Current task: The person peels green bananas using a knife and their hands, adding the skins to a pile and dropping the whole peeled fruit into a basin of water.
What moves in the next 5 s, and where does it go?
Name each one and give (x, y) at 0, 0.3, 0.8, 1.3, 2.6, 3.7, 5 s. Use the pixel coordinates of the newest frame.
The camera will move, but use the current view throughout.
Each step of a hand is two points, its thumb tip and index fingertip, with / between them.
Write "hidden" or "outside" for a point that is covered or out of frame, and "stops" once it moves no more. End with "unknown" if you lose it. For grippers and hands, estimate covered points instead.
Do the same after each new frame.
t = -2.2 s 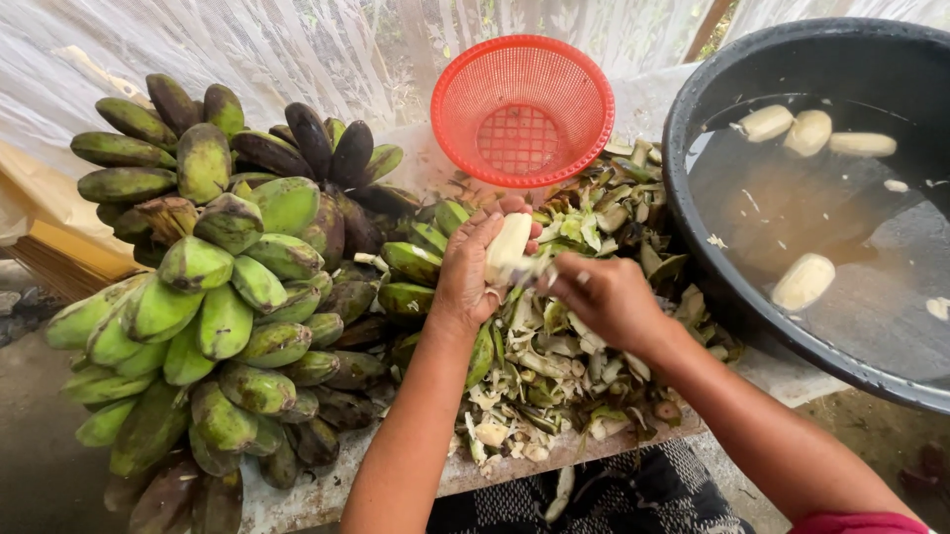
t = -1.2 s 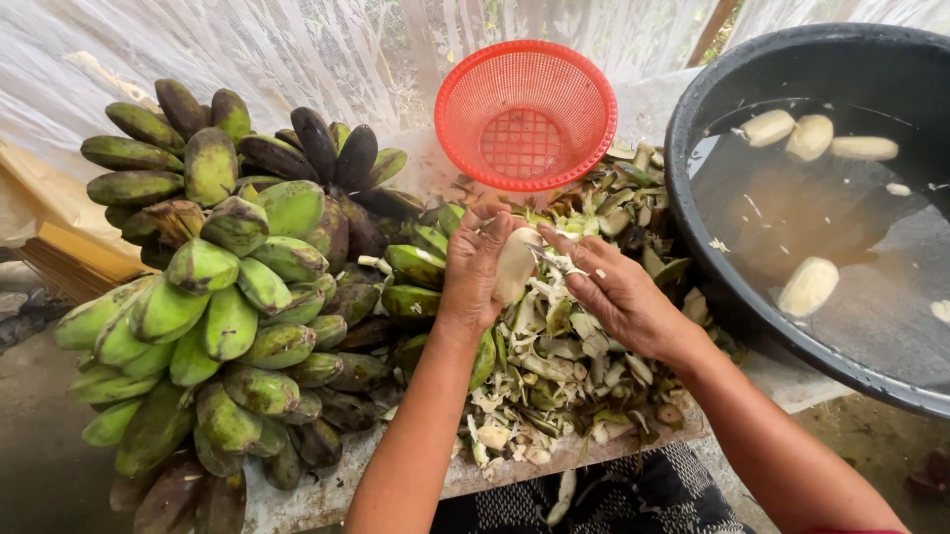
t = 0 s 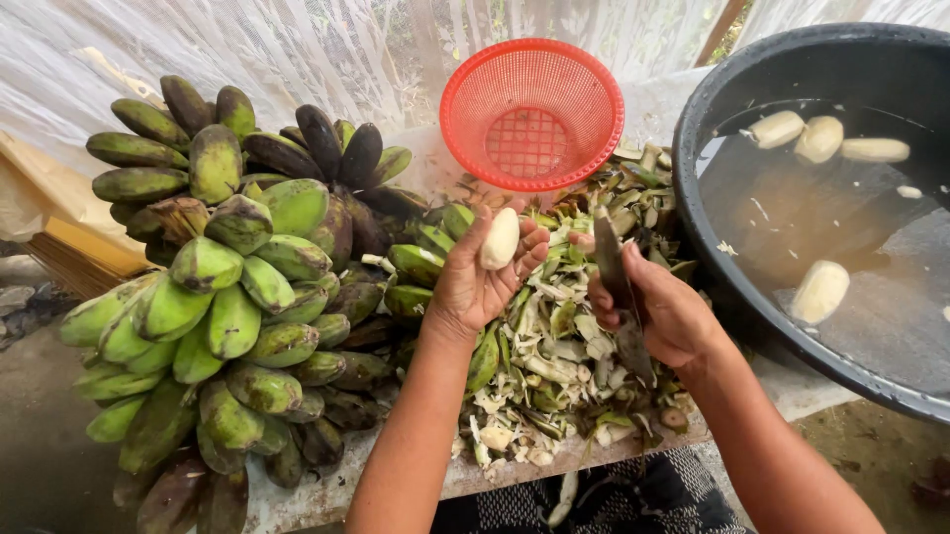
kitchen knife: (619, 289) (622, 301) (564, 242) (566, 232) (555, 238) (527, 293) (538, 251)
left hand: (485, 213)/(518, 208) (475, 216)/(514, 220) (502, 216)/(533, 208) (505, 221)/(531, 207) (497, 215)/(522, 209) (486, 211)/(513, 207) (482, 212)/(512, 214)
right hand: (636, 241)/(576, 241) (622, 269)/(604, 230) (572, 245)/(580, 240) (561, 240)/(570, 236) (556, 253)/(568, 255) (533, 292)/(541, 293) (537, 265)/(547, 264)

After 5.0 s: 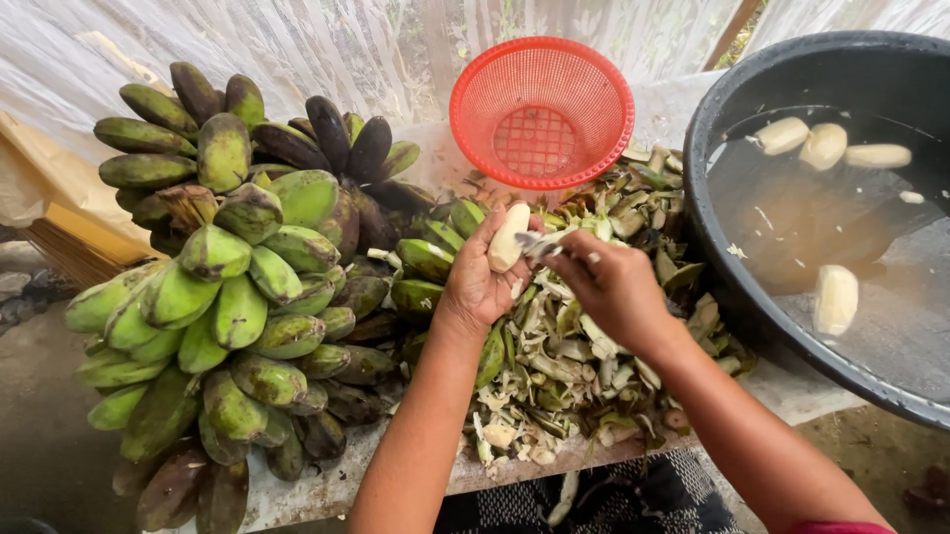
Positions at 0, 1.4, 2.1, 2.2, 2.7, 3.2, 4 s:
kitchen knife: (549, 246) (670, 341) (473, 197) (539, 168) (709, 311) (539, 272) (553, 260)
peeled banana: (508, 237) hidden (837, 295) stops
single green banana: (468, 218) (468, 218) (473, 227) (508, 224) (597, 303) (500, 276) (531, 256)
left hand: (494, 206)/(524, 209) (634, 223)/(630, 179) (494, 301)/(448, 279) (486, 295)/(443, 275) (550, 313)/(535, 311) (525, 289)/(499, 239) (519, 279)/(519, 232)
right hand: (549, 260)/(558, 260) (702, 300)/(653, 287) (456, 234)/(472, 178) (499, 229)/(524, 182) (599, 334)/(643, 296) (551, 302)/(545, 231) (556, 257)/(556, 259)

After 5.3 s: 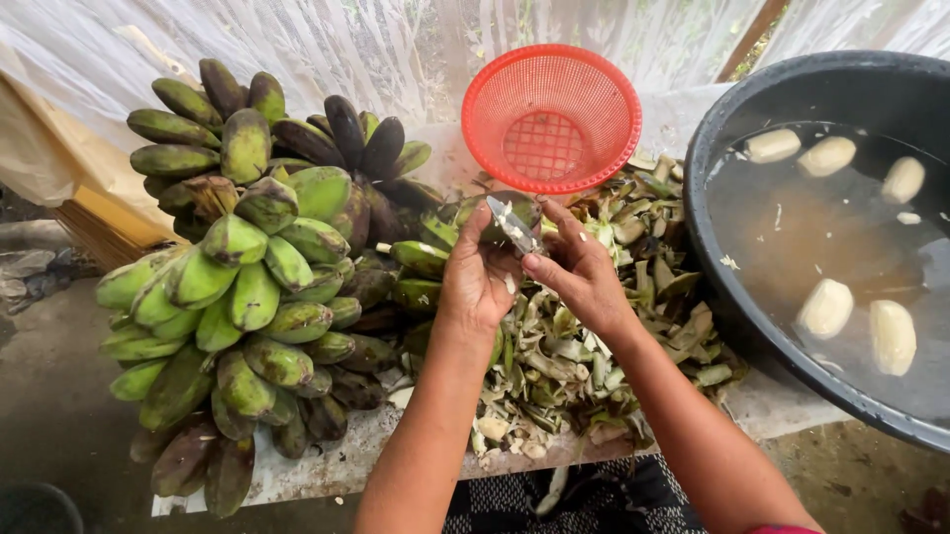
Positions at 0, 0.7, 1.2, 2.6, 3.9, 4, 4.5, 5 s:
kitchen knife: (522, 237) (614, 223) (540, 229) (516, 220) (537, 250) (534, 239) (578, 268) (552, 225)
single green banana: (508, 220) (505, 257) (495, 217) (508, 208) (514, 217) (512, 215) (509, 217) (519, 220)
left hand: (480, 209)/(498, 204) (504, 248)/(518, 228) (473, 203)/(504, 182) (499, 219)/(498, 185) (496, 213)/(508, 193) (497, 213)/(505, 194) (492, 218)/(495, 185) (510, 228)/(501, 194)
right hand: (530, 260)/(543, 201) (608, 203)/(600, 207) (547, 261)/(545, 216) (522, 240)/(528, 186) (543, 272)/(540, 220) (545, 263)/(539, 223) (584, 236)/(570, 243) (555, 250)/(561, 197)

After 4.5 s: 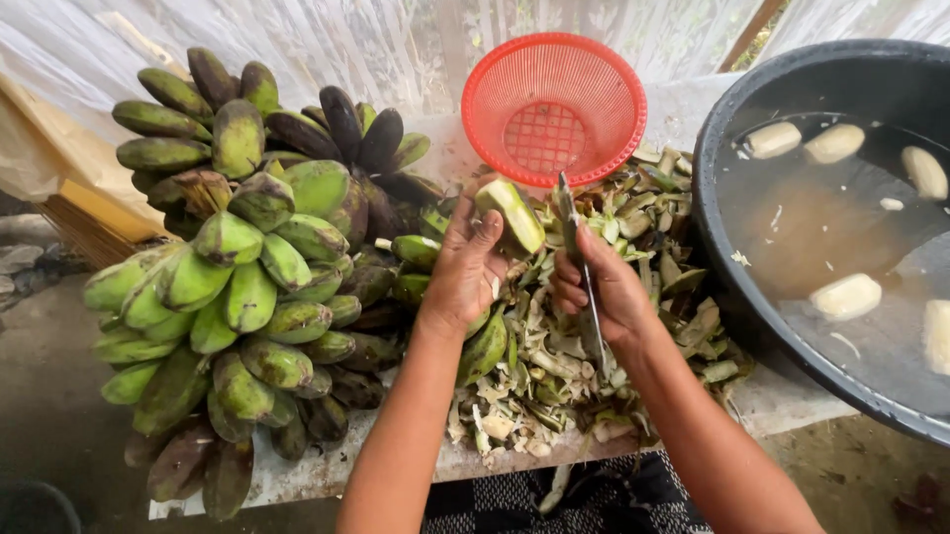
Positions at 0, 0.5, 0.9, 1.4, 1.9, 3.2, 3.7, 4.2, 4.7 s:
kitchen knife: (580, 267) (554, 223) (535, 235) (573, 269) (620, 257) (573, 284) (591, 288) (550, 254) (556, 257)
single green banana: (511, 217) (521, 219) (526, 220) (520, 227) (501, 219) (517, 223) (528, 239) (525, 231) (523, 233)
left hand: (493, 217)/(495, 182) (511, 227)/(502, 192) (520, 236)/(504, 199) (533, 247)/(512, 212) (487, 229)/(477, 190) (514, 236)/(502, 190) (515, 244)/(525, 204) (526, 242)/(520, 194) (539, 251)/(525, 196)
right hand: (586, 234)/(572, 241) (558, 249)/(562, 194) (541, 259)/(553, 196) (556, 244)/(539, 212) (629, 211)/(588, 208) (560, 266)/(554, 263) (600, 264)/(571, 254) (568, 278)/(575, 214) (553, 262)/(541, 226)

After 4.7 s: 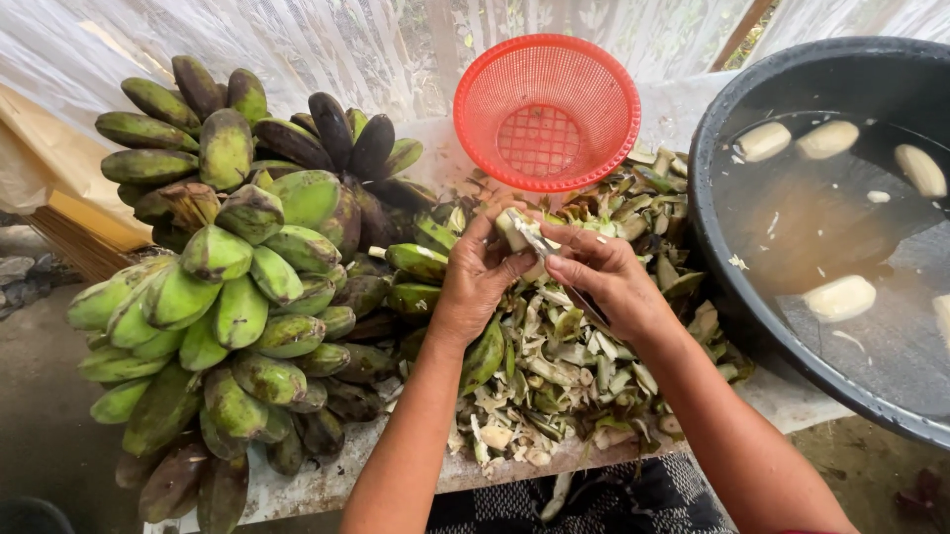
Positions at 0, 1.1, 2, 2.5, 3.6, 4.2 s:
kitchen knife: (552, 260) (565, 274) (597, 253) (536, 274) (616, 264) (538, 245)
single green banana: (518, 236) (522, 228) (503, 215) (506, 224) (519, 233) (520, 230)
left hand: (534, 255)/(519, 198) (532, 253)/(519, 199) (484, 225)/(490, 187) (491, 226)/(505, 202) (505, 238)/(508, 192) (536, 254)/(525, 211)
right hand: (549, 266)/(537, 228) (560, 263)/(545, 234) (600, 242)/(601, 245) (538, 298)/(541, 230) (617, 220)/(594, 214) (541, 267)/(540, 211)

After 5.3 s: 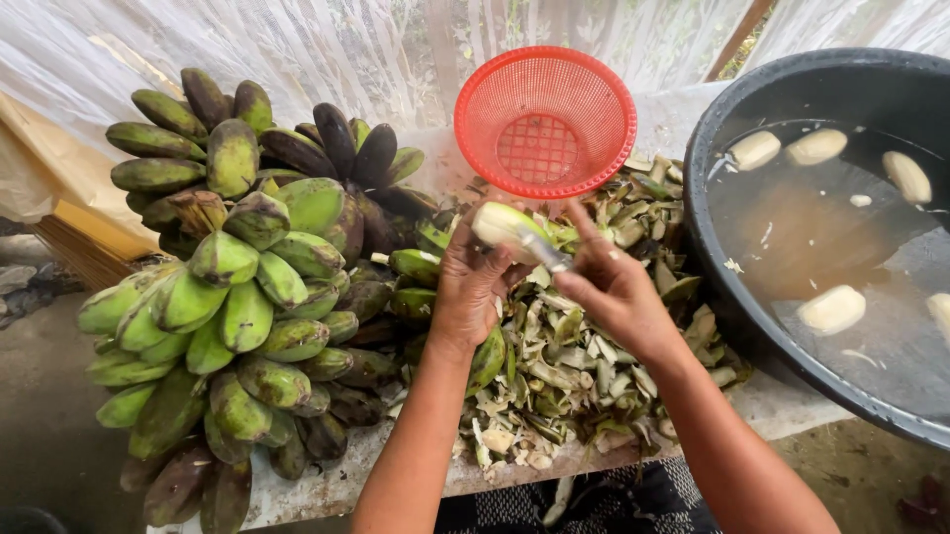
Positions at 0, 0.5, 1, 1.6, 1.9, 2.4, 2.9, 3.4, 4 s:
kitchen knife: (549, 257) (570, 276) (545, 265) (551, 258) (605, 278) (535, 280) (540, 271) (538, 263) (581, 286)
single green banana: (509, 230) (527, 243) (505, 229) (512, 237) (515, 241) (507, 239) (511, 235) (513, 238) (519, 243)
left hand: (505, 250)/(493, 199) (542, 265)/(527, 215) (490, 237)/(497, 206) (498, 245)/(502, 211) (495, 244)/(504, 201) (499, 244)/(499, 208) (504, 252)/(500, 208) stops
right hand: (563, 279)/(580, 209) (563, 253)/(550, 237) (556, 286)/(589, 206) (556, 281)/(556, 236) (591, 263)/(588, 227) (535, 306)/(541, 236) (546, 297)/(546, 228) (544, 285)/(542, 233) (587, 255)/(550, 236)

